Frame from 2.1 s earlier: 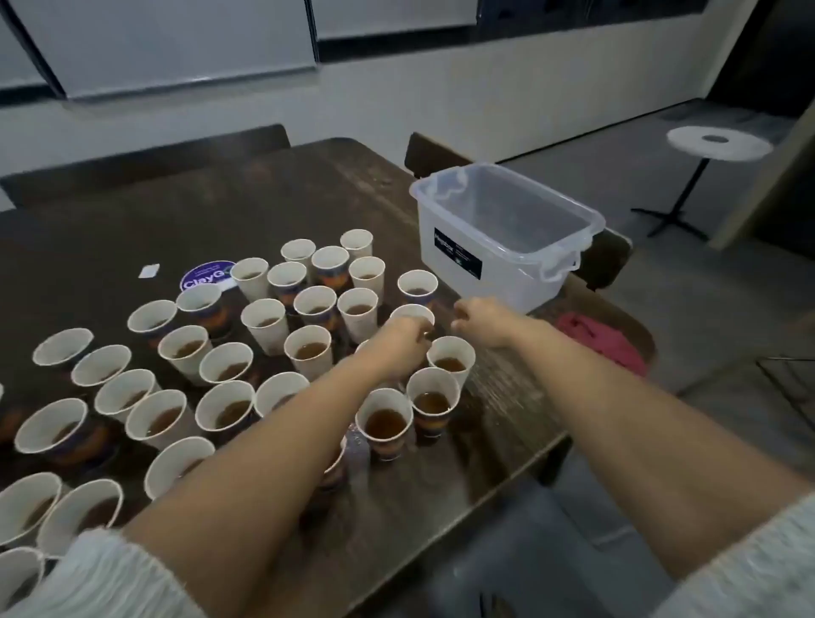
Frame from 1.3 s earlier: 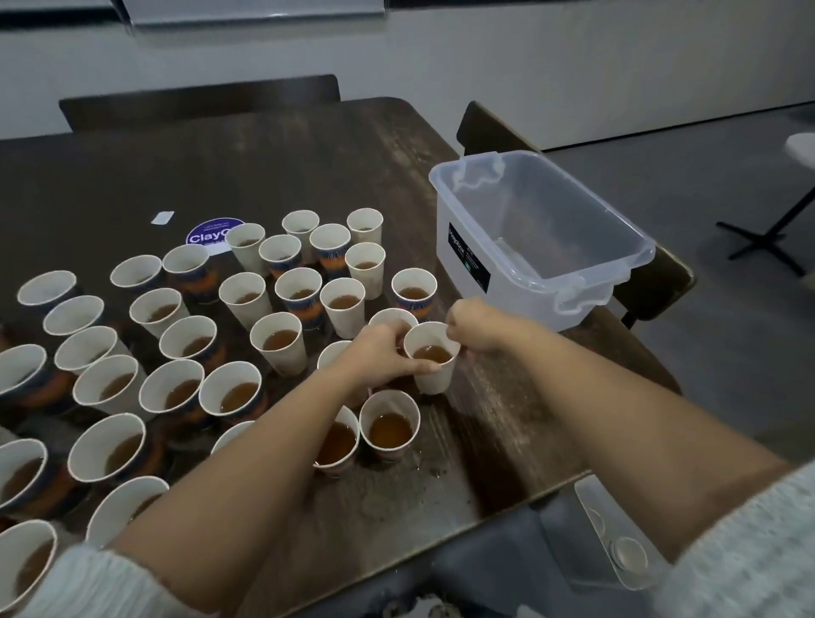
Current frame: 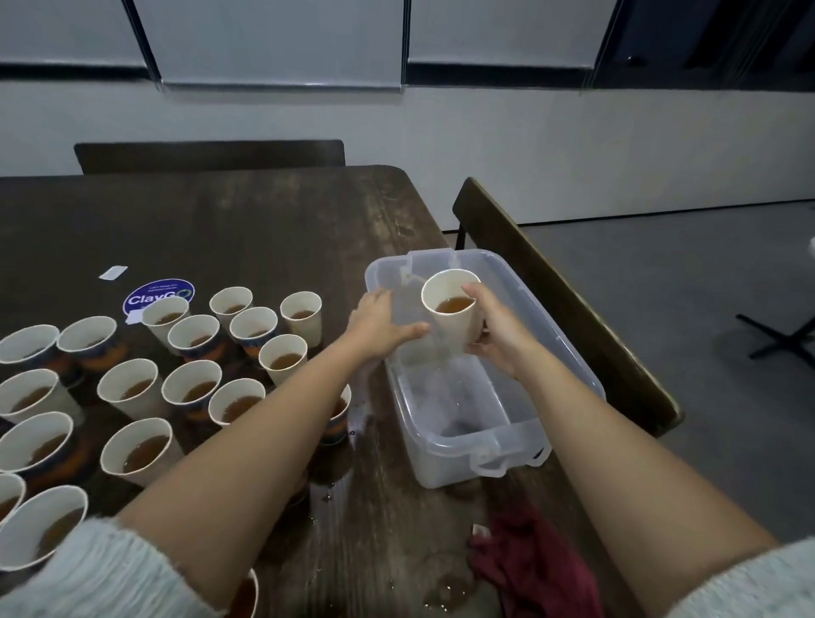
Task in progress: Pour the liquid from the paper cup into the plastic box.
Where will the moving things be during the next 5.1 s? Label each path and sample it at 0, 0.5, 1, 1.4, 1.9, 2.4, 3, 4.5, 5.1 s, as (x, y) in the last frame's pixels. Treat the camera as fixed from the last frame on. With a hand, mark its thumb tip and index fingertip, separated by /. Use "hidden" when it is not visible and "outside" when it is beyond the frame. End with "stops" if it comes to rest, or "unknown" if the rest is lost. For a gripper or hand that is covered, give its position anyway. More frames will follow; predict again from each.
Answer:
white paper cup: (453, 307) (463, 307) (460, 311) (463, 311) (467, 311) (466, 311) (432, 296) (336, 531) (336, 529)
blue and orange paper cup: (246, 595) (246, 595) (246, 595) (246, 595) (246, 595) (246, 595) (246, 595) (252, 604) (286, 435)
left hand: (429, 324)/(394, 287) (394, 318)/(381, 287) (393, 319)/(380, 287) (390, 320)/(378, 287) (391, 318)/(378, 286) (393, 317)/(377, 287) (390, 291)/(372, 272) (266, 616)/(288, 537) (291, 458)/(294, 380)
right hand: (461, 286)/(454, 297) (460, 305)/(485, 292) (455, 308)/(484, 284) (452, 312)/(489, 283) (450, 312)/(490, 279) (447, 320)/(485, 277) (441, 284)/(449, 286) (326, 486)/(325, 489) (281, 388)/(285, 421)

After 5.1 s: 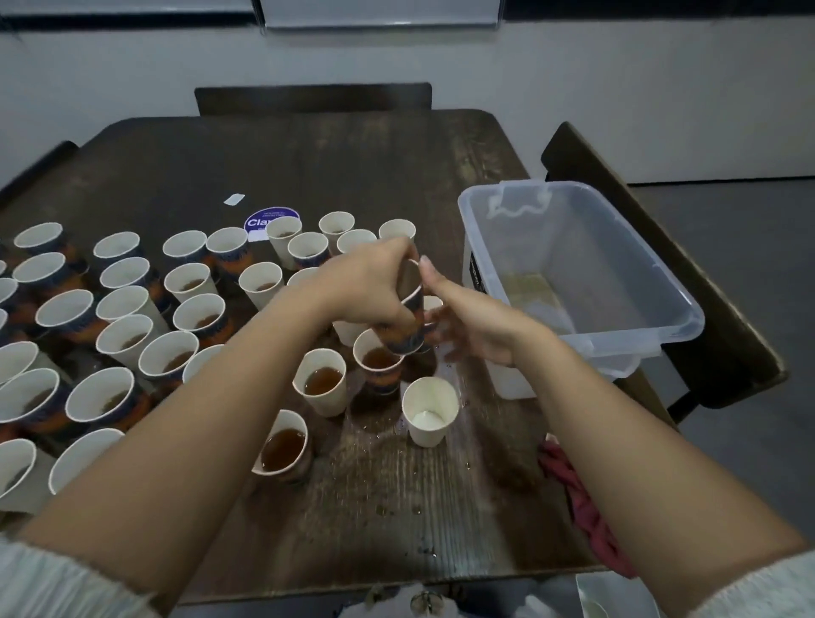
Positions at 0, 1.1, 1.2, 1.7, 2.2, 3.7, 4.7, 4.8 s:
blue and orange paper cup: (402, 312) (568, 222) (567, 224) (565, 234) (565, 236) (563, 236) (563, 231) (554, 223)
left hand: (411, 324)/(415, 265) (495, 244)/(478, 213) (494, 244)/(478, 213) (495, 244)/(479, 212) (495, 244)/(479, 212) (494, 244)/(478, 213) (504, 243)/(481, 214) (510, 239)/(484, 211)
right hand: (411, 261)/(402, 302) (558, 228)/(586, 212) (558, 230)/(590, 211) (556, 235)/(594, 208) (554, 238)/(593, 207) (547, 244)/(588, 202) (546, 237)/(579, 204) (549, 220)/(571, 203)

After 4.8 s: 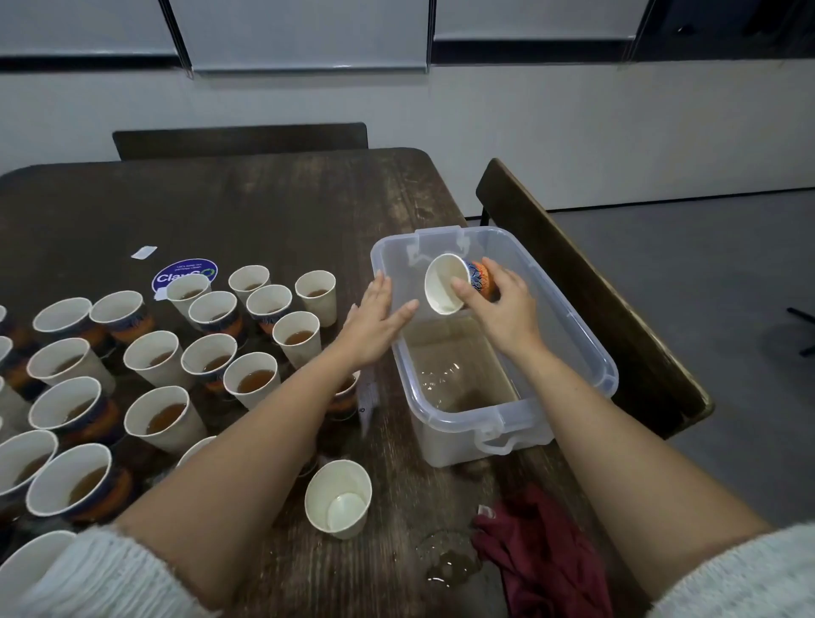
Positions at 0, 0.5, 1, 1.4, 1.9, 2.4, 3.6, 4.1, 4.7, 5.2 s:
blue and orange paper cup: (458, 283) (309, 315) (333, 405) (356, 429) stops
blue and orange paper cup: (271, 422) (271, 422) (271, 422) (281, 441) (260, 396) (292, 307) (471, 293) (472, 299) stops
left hand: (416, 301)/(391, 270) (321, 313)/(308, 274) (308, 459)/(298, 373) (307, 462)/(316, 393) (288, 408)/(294, 343) (330, 333)/(333, 237) (398, 309)/(388, 278) stops
right hand: (452, 280)/(478, 258) (342, 286)/(326, 308) (356, 364)/(356, 371) (385, 416)/(372, 415) (348, 356)/(357, 346) (309, 280)/(301, 303) (468, 282)/(499, 273) (464, 288)/(502, 270) (465, 290)/(505, 268) (465, 292)/(508, 267)

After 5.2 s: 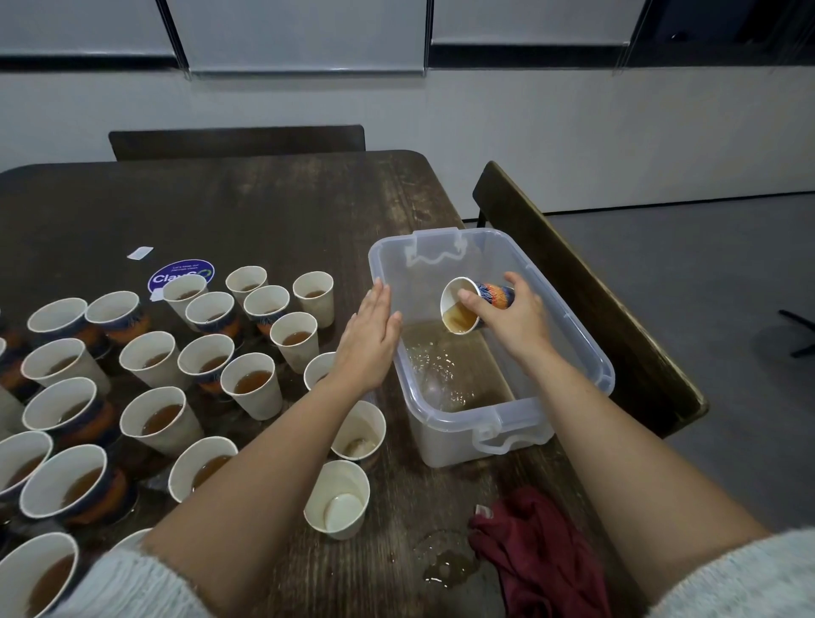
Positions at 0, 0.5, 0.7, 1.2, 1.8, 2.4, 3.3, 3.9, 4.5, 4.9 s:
blue and orange paper cup: (474, 303) (474, 304) (474, 304) (474, 303) (474, 301) (474, 300) (409, 267) (246, 365) (266, 416) (273, 423)
left hand: (394, 310)/(385, 279) (395, 310)/(386, 279) (394, 310)/(385, 279) (395, 310)/(386, 279) (395, 310)/(386, 279) (395, 311)/(386, 279) (381, 318)/(360, 242) (269, 402)/(255, 326) (292, 442)/(289, 371) (297, 453)/(293, 375)
right hand: (463, 292)/(505, 268) (460, 295)/(507, 266) (458, 296)/(508, 265) (456, 299)/(506, 262) (453, 299)/(504, 260) (454, 300)/(506, 259) (411, 254)/(440, 241) (282, 334)/(284, 362) (339, 351)/(351, 341) (355, 364)/(358, 368)

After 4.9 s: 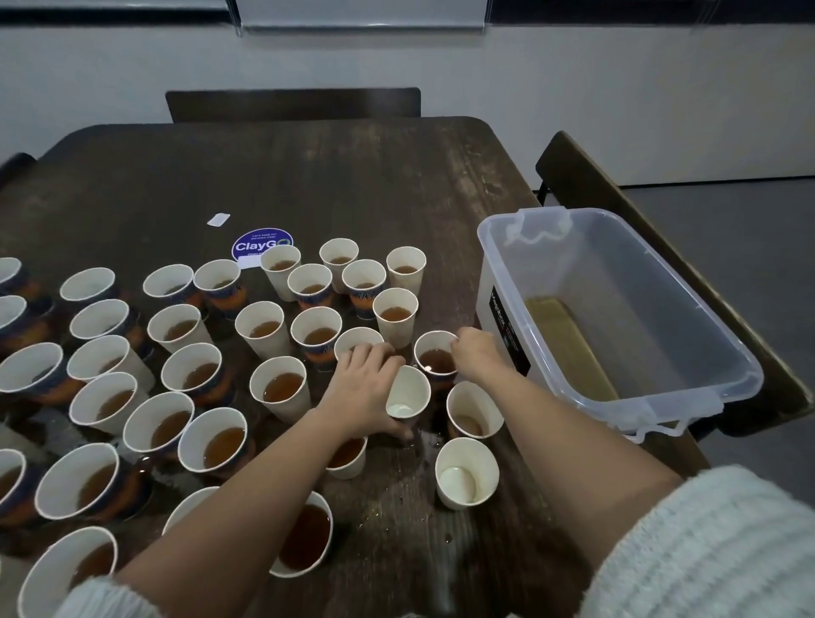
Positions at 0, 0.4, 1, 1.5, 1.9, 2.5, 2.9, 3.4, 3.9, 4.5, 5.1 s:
blue and orange paper cup: (437, 359) (437, 348) (463, 268) (568, 250) (597, 271) (596, 280) (600, 280) stops
left hand: (416, 427)/(404, 352) (432, 381)/(398, 322) (490, 309)/(452, 257) (581, 300)/(532, 227) (532, 294)/(499, 253) stops
right hand: (459, 343)/(458, 346) (460, 328)/(459, 332) (482, 236)/(481, 264) (572, 226)/(546, 252) (597, 244)/(610, 240) (587, 259)/(629, 241) (588, 262)/(637, 241) (585, 262)/(640, 238) (582, 264)/(642, 235) (572, 272)/(632, 230) (565, 280)/(620, 231)

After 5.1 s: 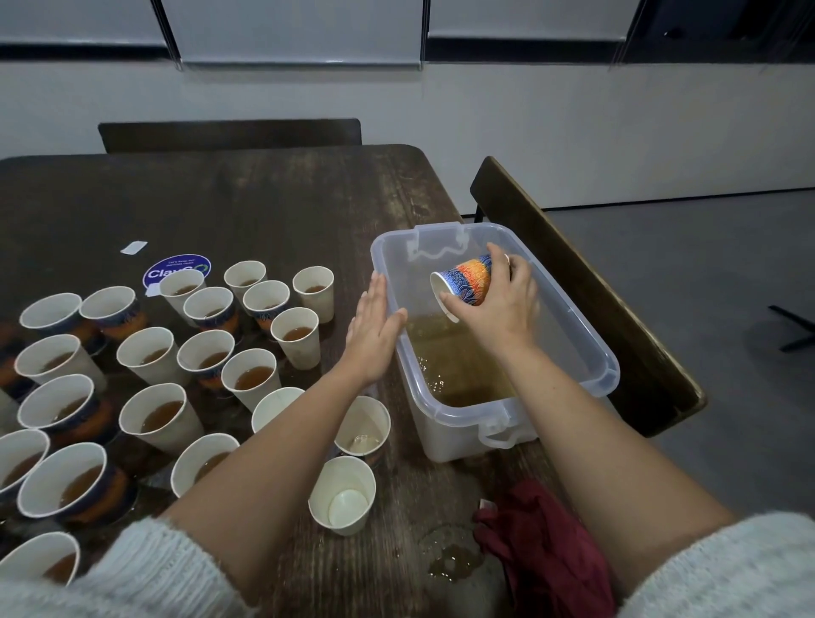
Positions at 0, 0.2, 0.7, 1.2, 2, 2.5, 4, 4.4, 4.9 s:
blue and orange paper cup: (465, 284) (459, 287) (327, 254) (311, 351) (328, 368) (320, 360) stops
white paper cup: (252, 378) (252, 378) (252, 378) (263, 377) (272, 378) (270, 325) (463, 278) (466, 287) (464, 293)
left hand: (401, 305)/(381, 270) (403, 305)/(382, 271) (304, 330)/(300, 290) (269, 396)/(262, 328) (272, 386)/(278, 335) (269, 330)/(272, 277) (405, 296)/(393, 267) stops
right hand: (442, 290)/(493, 242) (444, 282)/(483, 257) (349, 236)/(349, 246) (324, 322)/(334, 339) (337, 342)/(354, 335) (263, 298)/(269, 317) (472, 262)/(492, 251) (468, 273)/(496, 252) (466, 282)/(493, 257)

